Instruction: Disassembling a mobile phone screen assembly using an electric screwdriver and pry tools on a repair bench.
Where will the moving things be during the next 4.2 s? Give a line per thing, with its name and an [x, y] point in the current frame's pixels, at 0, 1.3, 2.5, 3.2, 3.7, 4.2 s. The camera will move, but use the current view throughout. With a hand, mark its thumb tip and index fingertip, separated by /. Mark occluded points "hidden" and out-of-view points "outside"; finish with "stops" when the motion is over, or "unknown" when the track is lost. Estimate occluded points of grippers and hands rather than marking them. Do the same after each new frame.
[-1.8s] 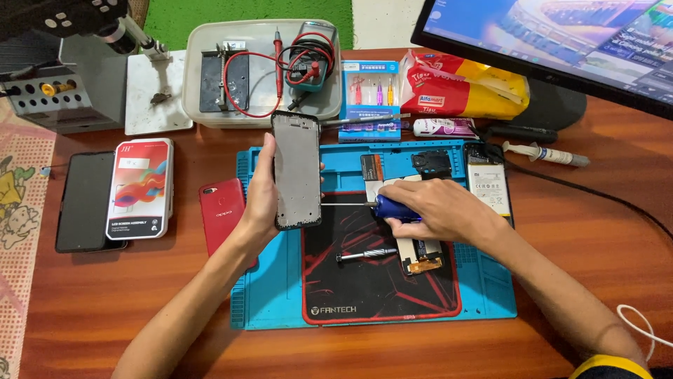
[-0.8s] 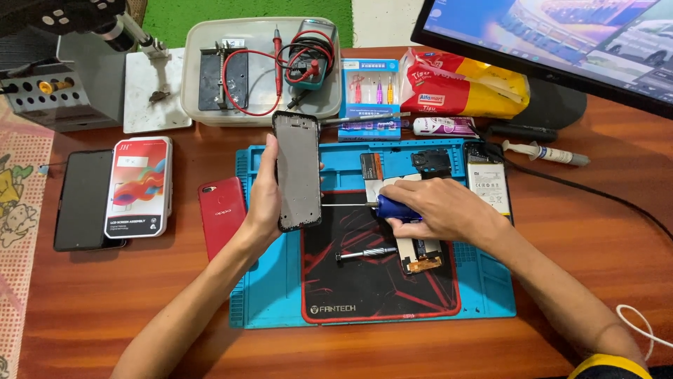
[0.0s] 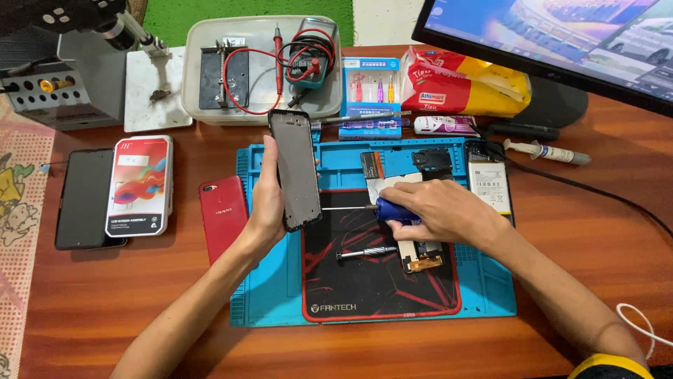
phone frame with grey plate: [294, 169] [267, 155] [283, 146] [292, 152] [312, 177] [331, 199]
blue electric rotary tool: [395, 212] [396, 193] [414, 195] [418, 197] [414, 199] [413, 206]
left hand: [264, 141]/[312, 151] [245, 139]/[287, 131] [278, 137]/[305, 137] [302, 149]/[306, 144] [326, 161]/[330, 154] [352, 188]/[347, 172]
right hand: [387, 225]/[381, 200] [392, 196]/[392, 206] [412, 171]/[380, 175] [407, 179]/[385, 181] [401, 180]/[382, 185] [396, 186]/[377, 195]

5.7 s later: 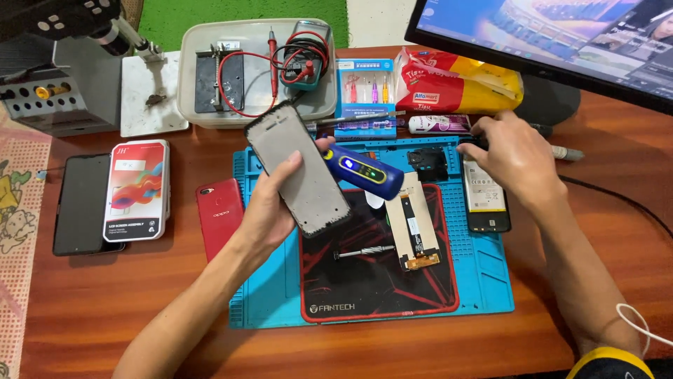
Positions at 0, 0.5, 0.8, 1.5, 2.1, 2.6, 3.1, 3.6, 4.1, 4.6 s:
phone frame with grey plate: [298, 169] [291, 165] [285, 158] [293, 164] [297, 170] [297, 173] [275, 157] [284, 116] [288, 129] [282, 129]
blue electric rotary tool: [357, 169] [351, 163] [343, 155] [349, 160] [359, 169] [392, 188] [416, 185] [407, 176] [394, 188] [395, 194]
black power cable: [589, 186] [586, 184] [591, 215] [589, 255] [595, 254] [579, 252] [582, 248] [590, 212] [575, 197] [576, 196]
left hand: [300, 154]/[323, 142] [294, 151]/[306, 133] [290, 144]/[297, 127] [296, 153]/[302, 132] [302, 159]/[310, 138] [308, 162]/[315, 142] [241, 131]/[297, 138] [249, 89]/[305, 101] [256, 107]/[307, 115] [245, 109]/[301, 112]
right hand: [459, 149]/[477, 134] [474, 142]/[479, 137] [457, 144]/[455, 142] [392, 173]/[389, 192] [406, 173]/[406, 196] [390, 194]/[374, 163] [409, 157]/[379, 159] [397, 188]/[396, 165] [388, 200]/[382, 178] [387, 207]/[384, 185]

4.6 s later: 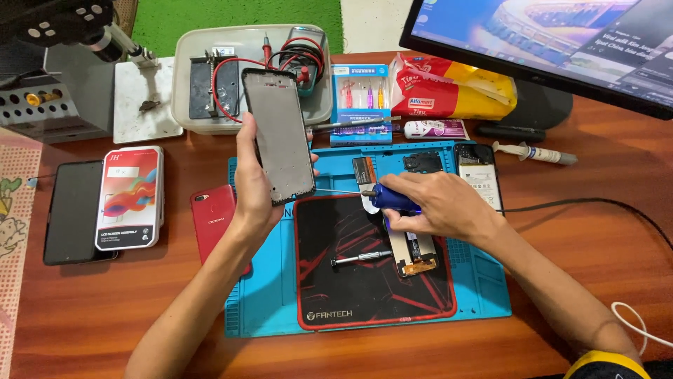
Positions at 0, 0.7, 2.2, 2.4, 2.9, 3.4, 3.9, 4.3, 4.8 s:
phone frame with grey plate: [279, 136] [263, 135] [245, 140] [241, 136] [251, 136] [250, 136] [245, 142] [244, 151] [282, 163]
blue electric rotary tool: [392, 199] [389, 202] [381, 214] [386, 204] [397, 187] [395, 189] [389, 200] [382, 209] [386, 214]
black power cable: [573, 201] [565, 209] [558, 218] [559, 219] [565, 206] [565, 205] [564, 209] [558, 225] [557, 234]
left hand: [242, 116]/[298, 118] [223, 127]/[280, 116] [219, 143]/[269, 112] [254, 133]/[275, 113] [278, 131]/[270, 109] [278, 136]/[271, 105] [270, 137]/[262, 107] [264, 140]/[258, 115] [296, 163]/[292, 143]
right hand: [384, 213]/[381, 191] [380, 213]/[377, 190] [368, 224]/[366, 198] [376, 215]/[374, 194] [385, 198]/[384, 171] [384, 202]/[382, 177] [378, 210]/[377, 188] [370, 216]/[366, 202] [382, 221]/[360, 205]

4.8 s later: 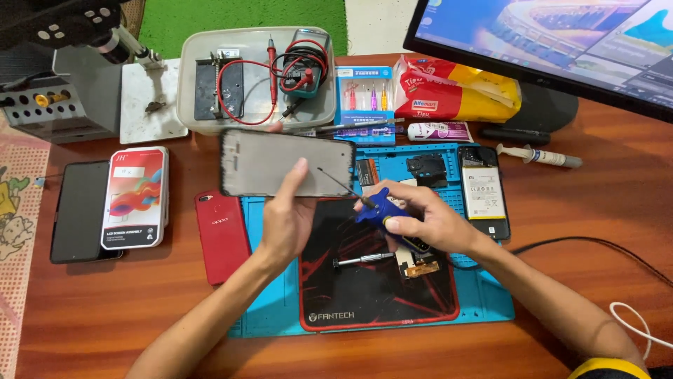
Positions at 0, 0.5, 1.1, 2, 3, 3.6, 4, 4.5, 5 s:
phone frame with grey plate: [286, 164] [345, 155] [290, 195] [278, 194] [280, 195] [282, 195] stops
blue electric rotary tool: [389, 216] [423, 178] [413, 180] [406, 183] [403, 189] stops
black power cable: [560, 238] [562, 241] [575, 227] [574, 201] stops
left hand: [300, 165]/[296, 144] [226, 133]/[346, 142] [286, 125]/[337, 190] [287, 130]/[316, 190] [292, 134]/[318, 191] [291, 130]/[318, 191] [287, 127]/[322, 188] [287, 128]/[323, 183] [287, 129]/[325, 182]
right hand: [385, 223]/[362, 207] [423, 161]/[401, 156] [400, 193]/[390, 164] [394, 191]/[393, 164] [392, 200]/[391, 178] [388, 204]/[387, 181] stops

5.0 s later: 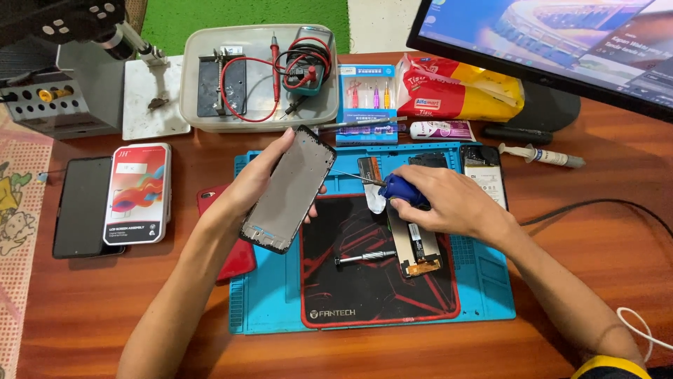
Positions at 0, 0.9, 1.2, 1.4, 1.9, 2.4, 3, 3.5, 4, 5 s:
blue electric rotary tool: [403, 191] [404, 190] [404, 190] [403, 195] [401, 194] [399, 195] [397, 203] [397, 205] [397, 206] [394, 215]
left hand: [290, 127]/[327, 181] [290, 127]/[328, 172] [290, 128]/[328, 173] [292, 128]/[328, 174] [285, 125]/[321, 173] [290, 125]/[325, 169] [292, 126]/[320, 162] [290, 125]/[322, 162] [289, 128]/[321, 158] [284, 124]/[314, 151]
right hand: [393, 203]/[391, 182] [392, 199]/[391, 177] [393, 203]/[391, 179] [391, 207]/[389, 187] [389, 205]/[388, 184] [390, 208]/[387, 185] [388, 213]/[384, 192] [387, 216]/[384, 195] [387, 217]/[384, 194] [381, 227]/[378, 204]

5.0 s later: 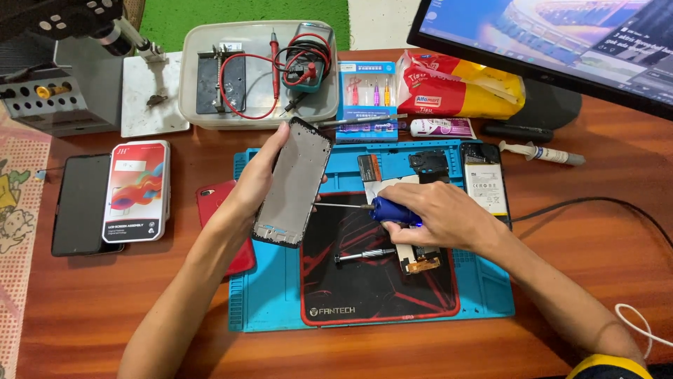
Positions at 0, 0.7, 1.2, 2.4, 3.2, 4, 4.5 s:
phone frame with grey plate: [293, 182] [293, 179] [289, 173] [278, 163] [261, 156] [253, 160] [259, 146]
blue electric rotary tool: [394, 213] [394, 216] [391, 219] [391, 222] [391, 221] [381, 229] [391, 206]
black power cable: [571, 201] [570, 201] [569, 202] [567, 202] [566, 208] [561, 213] [566, 214]
left hand: [284, 121]/[314, 148] [284, 122]/[310, 141] [271, 116]/[316, 148] [241, 108]/[302, 129] [207, 131]/[266, 109] [207, 155]/[254, 123] [257, 130]/[263, 105]
right hand: [382, 225]/[378, 202] [380, 228]/[378, 206] [380, 233]/[375, 211] [380, 235]/[374, 214] [382, 233]/[378, 219] [373, 243]/[365, 225] [382, 216]/[375, 198]

